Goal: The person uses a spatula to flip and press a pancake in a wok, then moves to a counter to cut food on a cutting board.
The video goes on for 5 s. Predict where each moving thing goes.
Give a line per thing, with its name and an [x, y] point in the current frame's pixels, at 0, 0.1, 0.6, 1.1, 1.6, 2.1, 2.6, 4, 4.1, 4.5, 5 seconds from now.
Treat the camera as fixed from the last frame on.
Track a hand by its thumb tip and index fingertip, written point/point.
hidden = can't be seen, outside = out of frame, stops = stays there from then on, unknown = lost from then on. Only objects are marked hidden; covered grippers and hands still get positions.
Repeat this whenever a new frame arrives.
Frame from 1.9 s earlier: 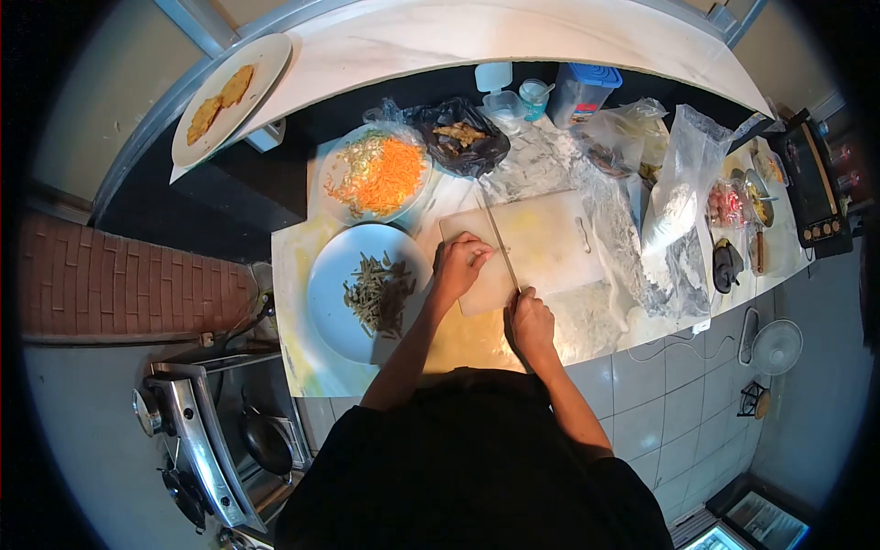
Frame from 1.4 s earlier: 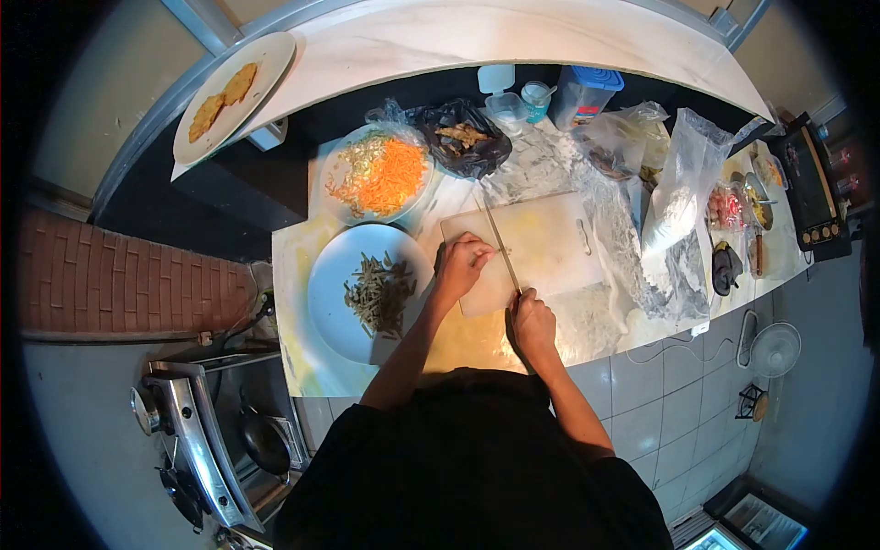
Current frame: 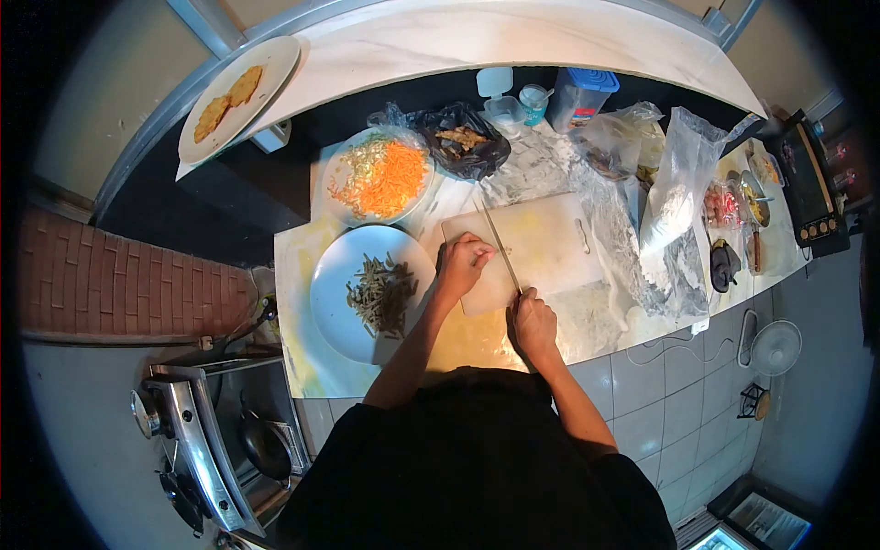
kitchen knife: [507, 263] [509, 264] [507, 264] [521, 261] [522, 270] [507, 282] [477, 280] [425, 281] [430, 283] [533, 275] [534, 289]
small pale food slices: [502, 250] [503, 250] [502, 250] [503, 251] [502, 250] [494, 252] [461, 250] hidden hidden hidden hidden
left hand: [491, 251]/[491, 247] [493, 252]/[492, 246] [491, 251]/[490, 246] [490, 249]/[490, 245] [482, 240]/[486, 221] [483, 246]/[476, 218] [446, 245]/[435, 215] [414, 288]/[382, 261] [413, 286]/[385, 260] [449, 264]/[451, 254] [515, 275]/[496, 235]
right hand: [515, 293]/[527, 299] [516, 293]/[527, 301] [516, 293]/[527, 301] [523, 291]/[533, 297] [523, 300]/[529, 309] [509, 303]/[513, 312] [480, 300]/[483, 325] [442, 306]/[448, 307] [448, 308]/[455, 306] [540, 300]/[547, 314] [535, 310]/[536, 330]

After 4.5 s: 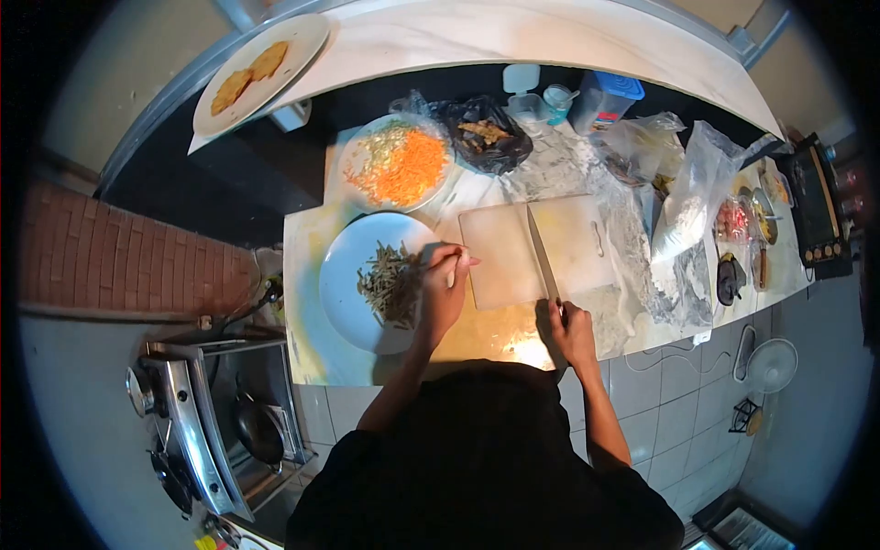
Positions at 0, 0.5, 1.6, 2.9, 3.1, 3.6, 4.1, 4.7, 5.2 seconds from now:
kitchen knife: [547, 274] [547, 288] [405, 287] [410, 274] [412, 276] [420, 273] [420, 276] [398, 278] [396, 280]
left hand: [469, 257]/[470, 247] [533, 273]/[515, 231] [368, 269]/[354, 265] [400, 275]/[395, 264] [394, 278]/[386, 272] [380, 278]/[360, 257] [382, 281]/[360, 253] [418, 293]/[381, 267] [407, 301]/[380, 275]
right hand: [553, 300]/[559, 313] [548, 309]/[546, 329] [432, 312]/[432, 299] [447, 307]/[449, 284] [449, 308]/[452, 286] [453, 303]/[459, 285] [451, 302]/[457, 284] [441, 307]/[442, 290] [439, 309]/[437, 284]

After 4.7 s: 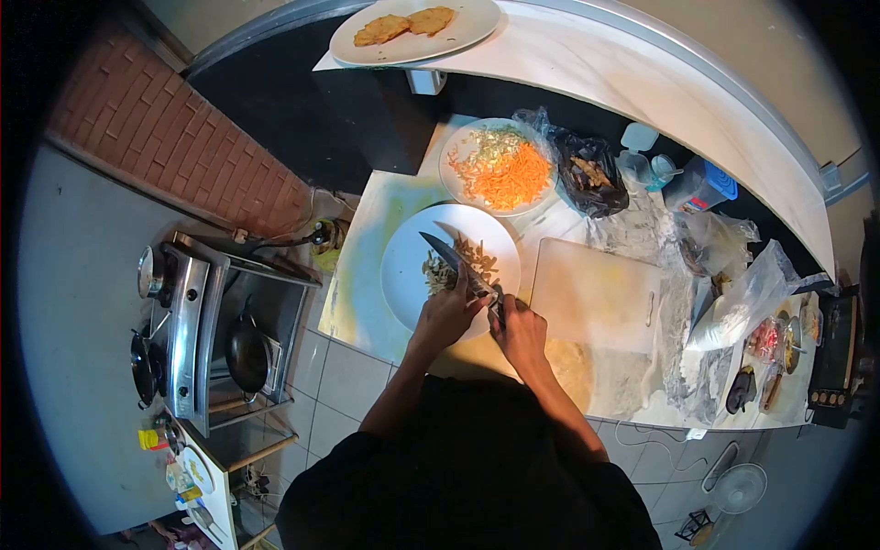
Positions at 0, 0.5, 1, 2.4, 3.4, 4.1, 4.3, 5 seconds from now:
kitchen knife: [469, 274] [466, 274] [568, 289] hidden hidden hidden hidden hidden
slotted metal spatula: hidden hidden hidden [154, 333] [154, 333] [157, 336] [143, 349] [125, 372]
left hand: [485, 295]/[459, 257] [473, 298]/[455, 264] [462, 273]/[456, 268] [257, 470]/[265, 464] [172, 435]/[176, 434] [145, 440]/[147, 432] [137, 427]/[140, 422] [142, 411]/[145, 411]
right hand: [498, 316]/[506, 301] [495, 317]/[503, 293] [578, 319]/[590, 313] [257, 394]/[266, 392] [167, 332]/[157, 319] [167, 324]/[163, 319] [150, 338]/[148, 333] [127, 363]/[129, 358]

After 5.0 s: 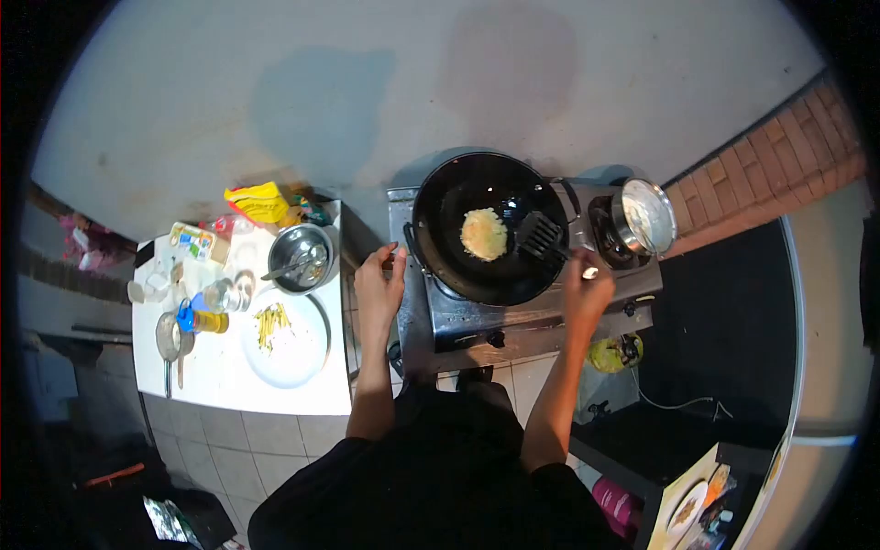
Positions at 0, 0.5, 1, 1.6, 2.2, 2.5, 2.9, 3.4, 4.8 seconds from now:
slotted metal spatula: [561, 250] [548, 233] [550, 225] [542, 233] [531, 224] [533, 230] [546, 223] [547, 224] [535, 242]
small round pancake: [483, 234] [483, 234] [483, 234] [481, 238] [471, 229] [473, 236] [496, 242] [493, 242] [509, 242]
left hand: [401, 249]/[389, 241] [410, 246]/[401, 247] [413, 258]/[401, 256] [411, 259]/[394, 257] [414, 261]/[394, 249] [393, 257]/[380, 246] [406, 256]/[395, 246] [412, 244]/[398, 247] [414, 235]/[398, 248]
right hand: [577, 250]/[581, 246] [558, 209]/[567, 215] [562, 200]/[563, 206] [550, 196]/[561, 209] [547, 199]/[548, 216] [550, 197]/[552, 217] [553, 184]/[565, 200] [552, 192]/[561, 205] [557, 222]/[557, 238]

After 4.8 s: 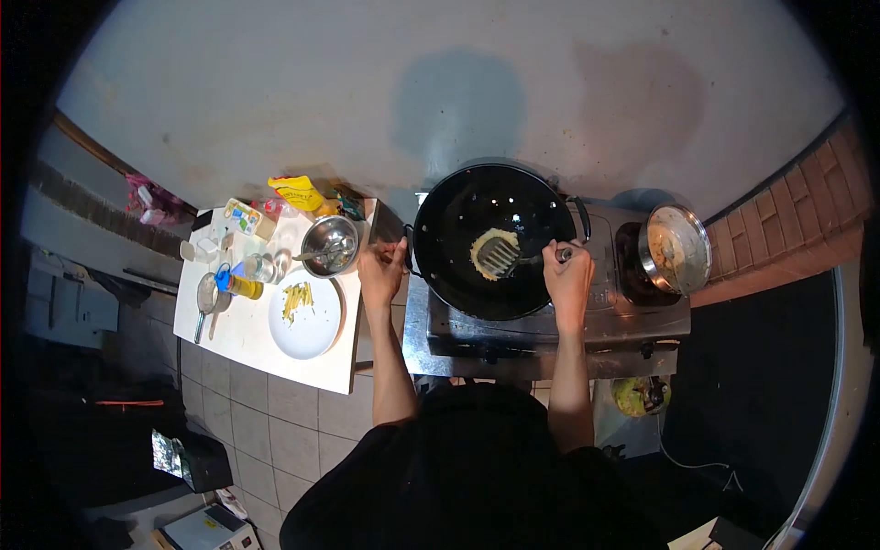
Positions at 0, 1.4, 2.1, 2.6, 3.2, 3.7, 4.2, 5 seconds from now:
slotted metal spatula: [524, 258] [520, 265] [519, 269] [517, 268] [511, 257] [520, 249] [513, 240] [524, 257]
right hand: [552, 240]/[553, 257] [529, 257]/[529, 269] [527, 260]/[525, 270] [525, 259]/[525, 270] [517, 247]/[516, 262] [537, 230]/[534, 248] [522, 262]/[527, 259] [551, 240]/[543, 253]

